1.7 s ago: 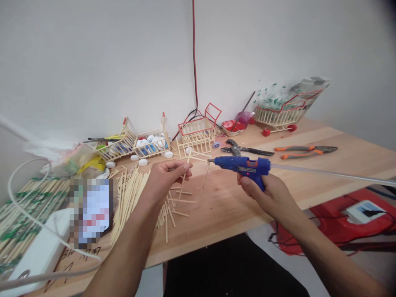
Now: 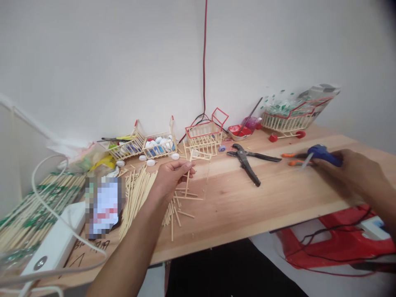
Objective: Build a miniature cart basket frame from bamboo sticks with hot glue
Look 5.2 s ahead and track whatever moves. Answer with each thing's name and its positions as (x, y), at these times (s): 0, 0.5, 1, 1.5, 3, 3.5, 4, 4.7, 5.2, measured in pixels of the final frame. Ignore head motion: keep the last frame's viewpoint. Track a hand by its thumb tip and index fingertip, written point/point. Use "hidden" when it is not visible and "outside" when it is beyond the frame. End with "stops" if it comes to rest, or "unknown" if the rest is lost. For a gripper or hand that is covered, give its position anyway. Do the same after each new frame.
blue hot glue gun: (323, 154) (315, 156) stops
rectangular bamboo stick frame: (198, 175) (199, 176) (197, 174) (193, 172) (196, 182) (196, 181) (195, 183) (198, 191) (199, 190)
left hand: (195, 163)/(194, 165) (196, 164)/(196, 167) (193, 162)/(194, 165) (184, 159)/(187, 159) (192, 167)/(193, 170) (192, 168)/(193, 170) (194, 169)/(195, 172) (203, 176)/(200, 180) (193, 167)/(195, 172)

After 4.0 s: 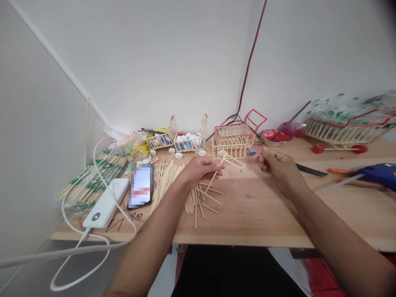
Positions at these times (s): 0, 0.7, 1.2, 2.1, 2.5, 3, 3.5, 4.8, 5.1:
rectangular bamboo stick frame: (224, 179) (226, 187) (227, 187) (232, 166) (230, 162) (212, 149) (213, 149) (220, 152) (231, 159)
short bamboo stick: (213, 199) (213, 199) (213, 199) (213, 199) (213, 199) (213, 199) (213, 187) hidden (270, 146)
left hand: (226, 166)/(223, 169) (233, 174)/(228, 178) (223, 164)/(223, 170) (220, 164)/(217, 166) (217, 160)/(213, 165) (203, 150)/(201, 151) (205, 151)/(203, 152) (209, 153)/(205, 155) (216, 159)/(211, 162)
right hand: (261, 149)/(261, 164) (239, 170)/(237, 173) (239, 171)/(241, 176) (250, 156)/(253, 165) (255, 153)/(250, 157) (215, 195)/(218, 192) (212, 194)/(215, 193) (249, 154)/(247, 153) (265, 145)/(264, 151)

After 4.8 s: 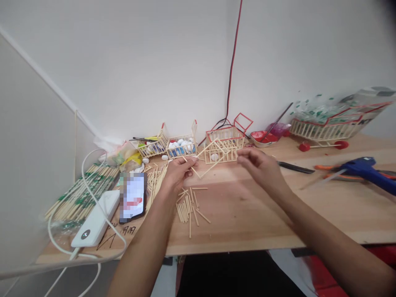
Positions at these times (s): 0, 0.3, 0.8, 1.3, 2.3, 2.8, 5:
blue hot glue gun: (364, 169) (364, 169) (364, 169) (364, 169) (364, 169) (364, 169) (256, 168)
rectangular bamboo stick frame: (208, 158) (218, 165) (219, 173) (224, 179) (223, 183) stops
short bamboo stick: hidden (254, 151) (253, 152) (253, 153) (246, 158) (226, 171) (210, 162)
left hand: (200, 159)/(197, 161) (207, 165)/(203, 167) (212, 173)/(207, 175) (216, 178)/(211, 179) (197, 168)/(200, 169) (234, 181)/(228, 171) (212, 167)/(215, 166)
right hand: (239, 158)/(237, 156) (253, 148)/(253, 154) (252, 149)/(253, 155) (250, 150)/(251, 155) (245, 156)/(246, 161) (227, 175)/(226, 177) (246, 179)/(243, 179)

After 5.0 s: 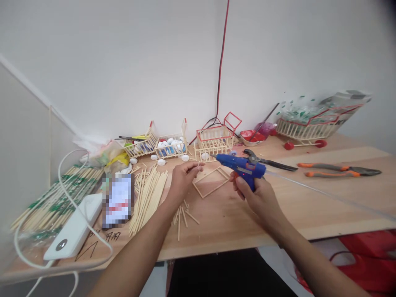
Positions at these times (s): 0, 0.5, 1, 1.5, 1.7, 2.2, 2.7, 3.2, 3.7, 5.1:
blue hot glue gun: (244, 168) (238, 173) stops
right hand: (235, 179)/(232, 179) (234, 183)/(233, 189) (232, 183)/(235, 191) (232, 182)/(234, 188) (232, 181)/(233, 188) (232, 182)/(231, 185) (232, 181)/(233, 186) (232, 182)/(232, 184) (232, 181)/(233, 186) (232, 182)/(236, 190)

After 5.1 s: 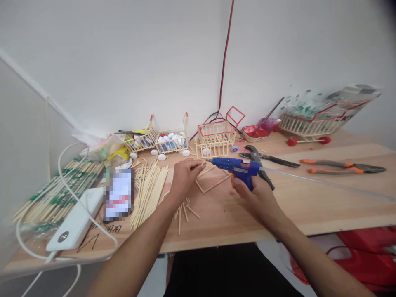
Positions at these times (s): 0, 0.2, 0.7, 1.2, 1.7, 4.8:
blue hot glue gun: (239, 169) (239, 168) (240, 169) (240, 169) (240, 169) (351, 163)

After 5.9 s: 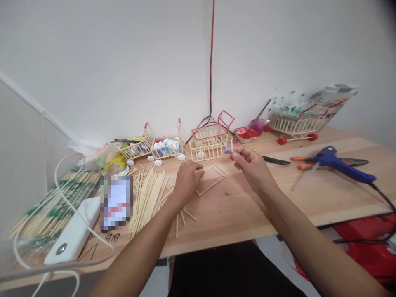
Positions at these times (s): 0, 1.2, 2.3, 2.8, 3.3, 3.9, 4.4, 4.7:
short bamboo stick: (232, 147) (213, 164) hidden (213, 167) stops
left hand: (202, 171)/(204, 170) (204, 170)/(203, 171) (207, 171)/(207, 176) stops
right hand: (232, 153)/(231, 154) (218, 168)/(220, 169) unknown

